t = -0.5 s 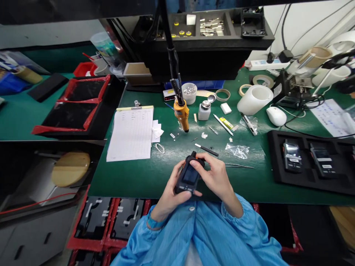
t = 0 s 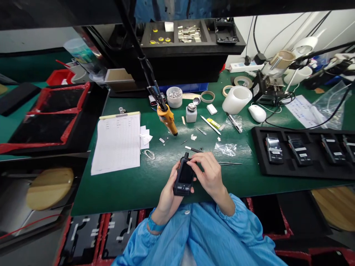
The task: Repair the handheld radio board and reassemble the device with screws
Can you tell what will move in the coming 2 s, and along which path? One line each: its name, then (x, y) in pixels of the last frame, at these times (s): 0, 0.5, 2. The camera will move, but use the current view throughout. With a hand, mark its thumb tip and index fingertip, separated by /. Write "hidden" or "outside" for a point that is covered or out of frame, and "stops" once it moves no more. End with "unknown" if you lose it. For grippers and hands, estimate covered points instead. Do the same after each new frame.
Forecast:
black handheld radio: (185, 176) (189, 170) (188, 168)
clear screen protective film: (187, 170) (191, 174) (230, 143)
left hand: (177, 169)/(180, 161) (182, 162)/(186, 158) (176, 158)/(188, 149)
right hand: (189, 161)/(190, 163) (198, 176)/(197, 176) (222, 142)/(233, 138)

